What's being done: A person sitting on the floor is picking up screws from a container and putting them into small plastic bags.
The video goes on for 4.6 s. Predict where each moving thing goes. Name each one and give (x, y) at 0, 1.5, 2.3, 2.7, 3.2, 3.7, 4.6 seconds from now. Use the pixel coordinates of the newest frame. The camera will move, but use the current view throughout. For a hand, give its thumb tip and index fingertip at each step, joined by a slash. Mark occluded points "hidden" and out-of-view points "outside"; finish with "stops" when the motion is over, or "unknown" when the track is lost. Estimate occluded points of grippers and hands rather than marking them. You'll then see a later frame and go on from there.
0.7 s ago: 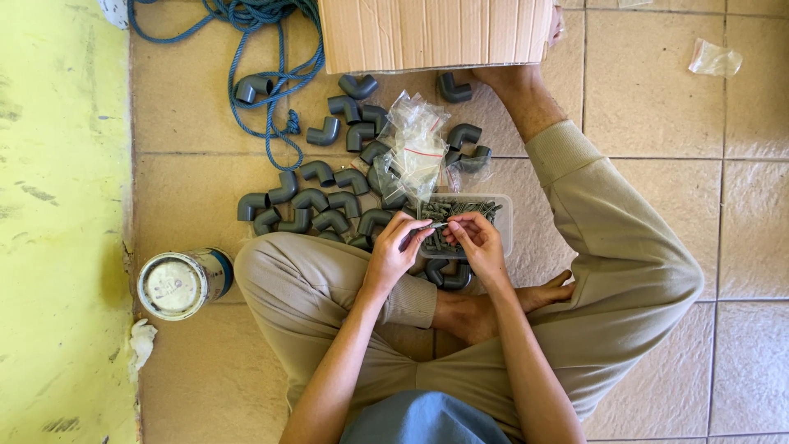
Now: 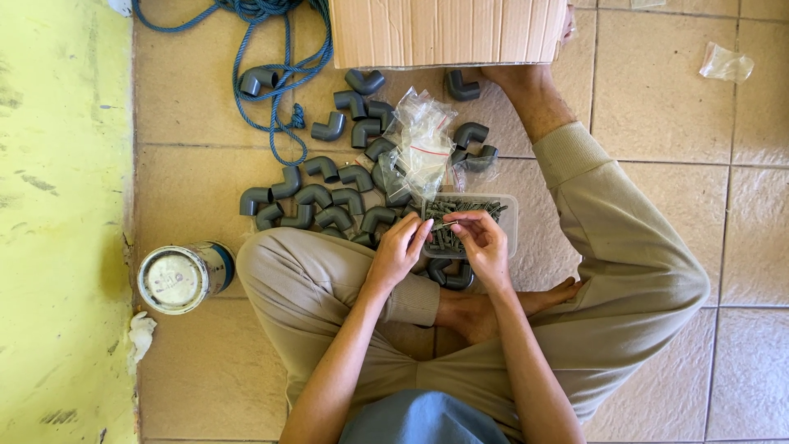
left hand: (432, 225)/(428, 239) (431, 228)/(439, 224) (431, 231)/(441, 227) (433, 231)/(440, 231) stops
right hand: (452, 225)/(454, 215) (448, 230)/(451, 228) (447, 232)/(444, 225) (437, 234)/(446, 232) (438, 232)/(441, 230) stops

